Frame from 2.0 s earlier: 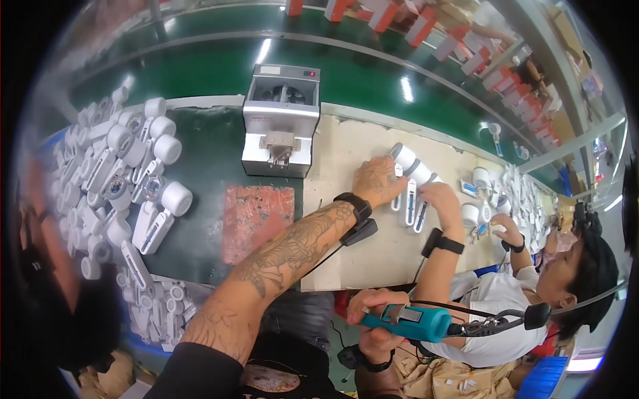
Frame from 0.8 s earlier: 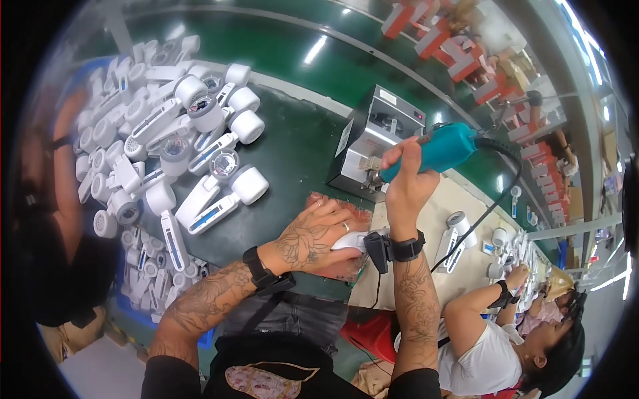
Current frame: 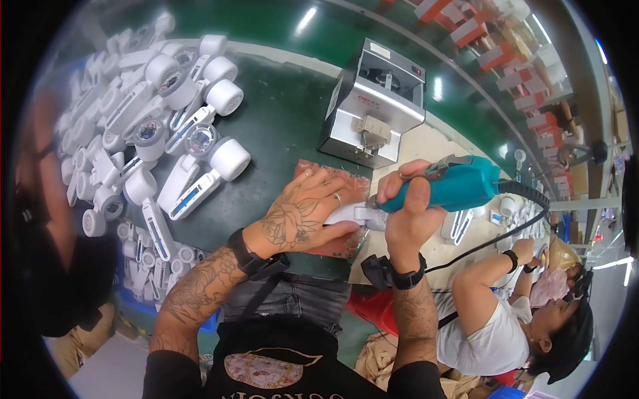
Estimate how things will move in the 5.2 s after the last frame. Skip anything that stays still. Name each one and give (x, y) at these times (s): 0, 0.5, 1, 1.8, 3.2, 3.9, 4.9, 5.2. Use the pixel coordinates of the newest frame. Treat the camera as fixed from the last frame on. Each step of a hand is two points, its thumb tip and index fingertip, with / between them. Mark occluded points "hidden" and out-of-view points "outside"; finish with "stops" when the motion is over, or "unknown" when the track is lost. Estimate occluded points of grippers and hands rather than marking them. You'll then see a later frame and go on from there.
teal electric screwdriver: (444, 188) (450, 160) (424, 107) (441, 210) (453, 289) (442, 313) (440, 251) (473, 266)
white handheld fan: (451, 221) (451, 221) (451, 221) (451, 221) (451, 221) (451, 188) (381, 226) (377, 223)
left hand: (352, 227)/(355, 195) (351, 224)/(355, 196) (352, 228)/(357, 195) (350, 220)/(356, 192) (98, 78)/(109, 68) (456, 202)/(437, 185) (362, 243)/(370, 224) (367, 233)/(369, 214)
right hand: (424, 183)/(406, 169) (435, 142)/(412, 144) (398, 100)/(390, 104) (418, 206)/(403, 191) (431, 296)/(420, 261) (423, 330)/(409, 289) (412, 253)/(416, 237) (466, 265)/(444, 225)

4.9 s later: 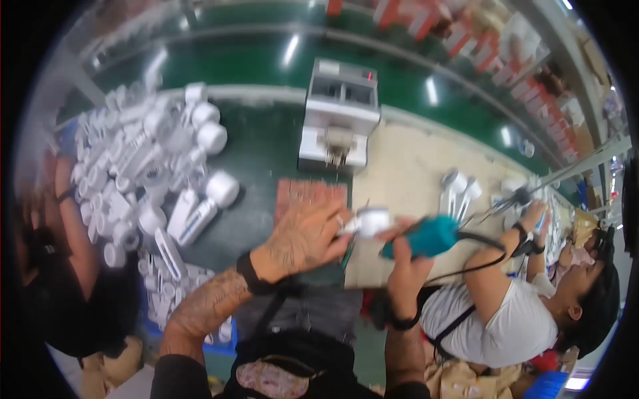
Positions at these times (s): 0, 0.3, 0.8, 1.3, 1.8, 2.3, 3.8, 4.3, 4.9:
teal electric screwdriver: (423, 238) (446, 242) (389, 106) (426, 174) (447, 265) (424, 252) (408, 229) (406, 225) (388, 114)
white handheld fan: (357, 224) (353, 223) (336, 221) (342, 222) (343, 238) (345, 237) (336, 241) (336, 237) (332, 222)
left hand: (344, 244)/(348, 225) (348, 234)/(346, 216) (339, 235)/(336, 206) (336, 237)/(338, 214) (333, 253)/(339, 233) (336, 251)/(341, 230) (334, 253)/(328, 237) (336, 249)/(334, 231) (332, 235)/(333, 205)
right hand: (393, 246)/(398, 230) (433, 241)/(413, 210) (368, 99)/(357, 102) (435, 169)/(399, 151) (468, 291)/(433, 243) (436, 284)/(400, 222) (409, 249)/(374, 201) (412, 245)/(375, 196) (369, 106)/(356, 105)

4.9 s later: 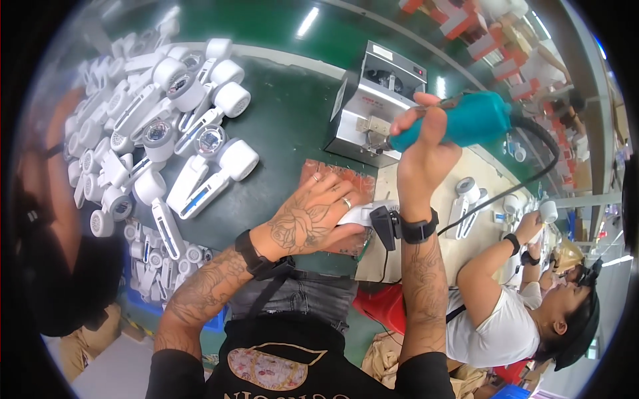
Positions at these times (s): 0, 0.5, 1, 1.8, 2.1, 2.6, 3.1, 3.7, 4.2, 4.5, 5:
teal electric screwdriver: (454, 123) (442, 117) (446, 177) (443, 194) (459, 216) (448, 205) (452, 194) (432, 117) (456, 221) (448, 218) (477, 259)
white handheld fan: (359, 214) (357, 212) (360, 216) (360, 219) (366, 222) (363, 223) (363, 219) (357, 212) (365, 214) (364, 214) (378, 241)
left hand: (357, 228)/(362, 196) (359, 229)/(361, 199) (354, 206)/(352, 187) (351, 210)/(348, 198) (354, 220)/(351, 202) (355, 224)/(347, 210) (352, 213)/(349, 199) (351, 210)/(343, 195) (355, 220)/(357, 200) (356, 222)/(358, 201) (346, 241)/(353, 228)
right hand: (443, 111)/(417, 100) (426, 106)/(404, 104) (460, 184)/(410, 150) (447, 208)/(405, 166) (462, 227)/(428, 181) (439, 211)/(414, 186) (440, 189)/(414, 169) (419, 112)/(401, 115) (444, 228)/(418, 193) (426, 222)/(409, 204) (487, 258)/(463, 226)

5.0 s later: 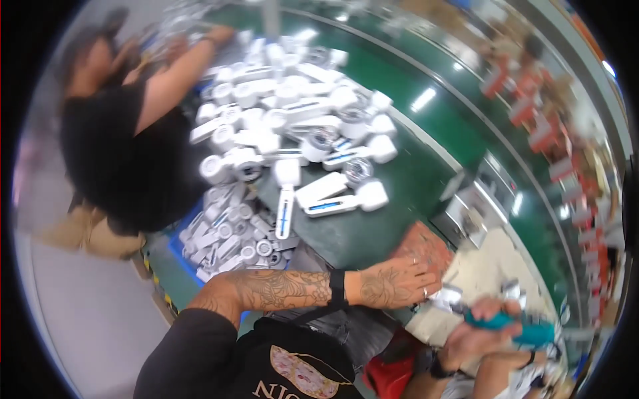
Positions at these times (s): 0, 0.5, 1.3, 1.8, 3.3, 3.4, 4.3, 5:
teal electric screwdriver: (507, 326) (488, 341) (460, 340) (454, 350) (485, 321) (484, 322) (502, 342) (496, 310)
white handheld fan: (441, 296) (248, 61) hidden hidden hidden hidden hidden hidden
white handheld fan: hidden hidden hidden (506, 293) (506, 293) (506, 293) (500, 291) (452, 276)
left hand: (418, 289)/(428, 280) (249, 66)/(245, 66) (375, 287)/(377, 276) (373, 264)/(365, 258) (383, 267)/(380, 263) (389, 270)/(387, 265) (493, 300)/(486, 284) (433, 280)/(444, 266)
right hand: (514, 326)/(505, 300) (483, 342)/(476, 317) (459, 332)/(453, 312) (445, 337)/(443, 322) (461, 312)/(473, 299) (461, 311)/(472, 298) (476, 333)/(488, 321) (477, 302)/(479, 288)

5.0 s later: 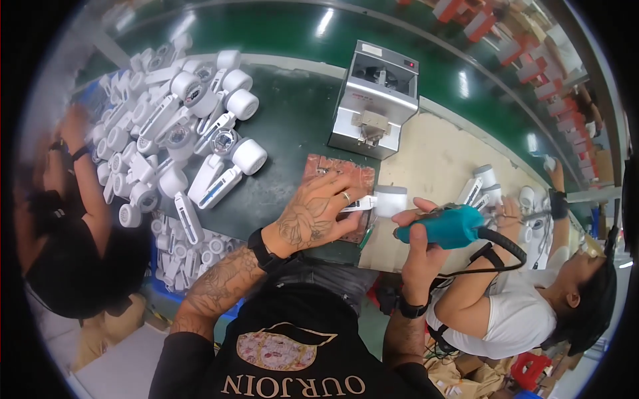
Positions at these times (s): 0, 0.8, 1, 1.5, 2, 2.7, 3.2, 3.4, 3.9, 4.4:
teal electric screwdriver: (443, 228) (424, 166) stops
white handheld fan: (371, 202) (344, 209) (341, 212) (338, 219) (343, 221) (338, 220) stops
white fan handle cover: hidden (355, 238) (357, 241) (359, 246) (362, 248) (371, 263) (374, 263) (373, 261) (366, 264) (362, 274)
left hand: (357, 213)/(363, 192) (344, 232)/(352, 218) (331, 218)/(355, 214) (329, 220)/(357, 214) (332, 221)/(357, 215) (331, 223)/(358, 216) (349, 240)/(359, 220) stops
right hand: (416, 223)/(420, 201) (346, 253)/(373, 212) (344, 256)/(363, 215) (346, 250)/(376, 216) (357, 254)/(374, 223) (357, 254)/(363, 227) (352, 267)/(363, 239) (351, 262)/(365, 234) (353, 257)/(358, 238) (348, 268)/(354, 249)

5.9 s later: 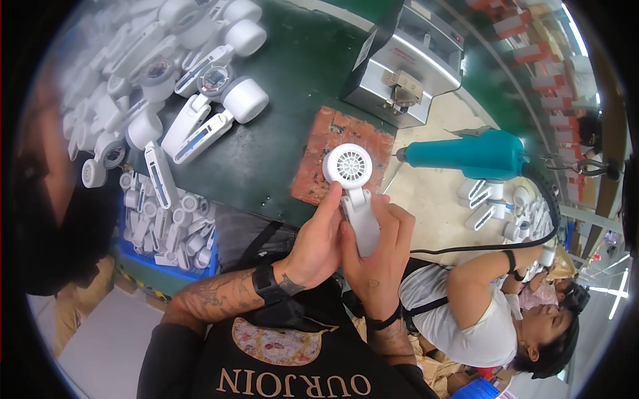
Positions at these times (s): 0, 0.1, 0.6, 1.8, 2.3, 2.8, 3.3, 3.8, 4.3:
teal electric screwdriver: (465, 155) (465, 155) (465, 155) (465, 155) (475, 186) (501, 223) (483, 88) (494, 155) (477, 150)
white handheld fan: (354, 195) (354, 192) (318, 182) (313, 163) (361, 165) (386, 166) (376, 162) (386, 165) (383, 165)
white fan handle cover: (363, 225) (363, 225) (334, 219) (313, 210) hidden hidden hidden hidden hidden
left hand: (330, 183)/(372, 188) (344, 193)/(373, 189) (321, 187)/(340, 166) (325, 176)/(329, 156) (349, 180)/(356, 149) (372, 176)/(388, 147) (369, 177)/(384, 143) stops
right hand: (352, 227)/(379, 198) (348, 228)/(376, 200) (334, 248)/(356, 229) (376, 238)/(383, 222) (459, 177)/(460, 150) (504, 226)/(472, 190) (468, 68)/(447, 67) (485, 145)/(453, 120) (463, 134)/(439, 129)

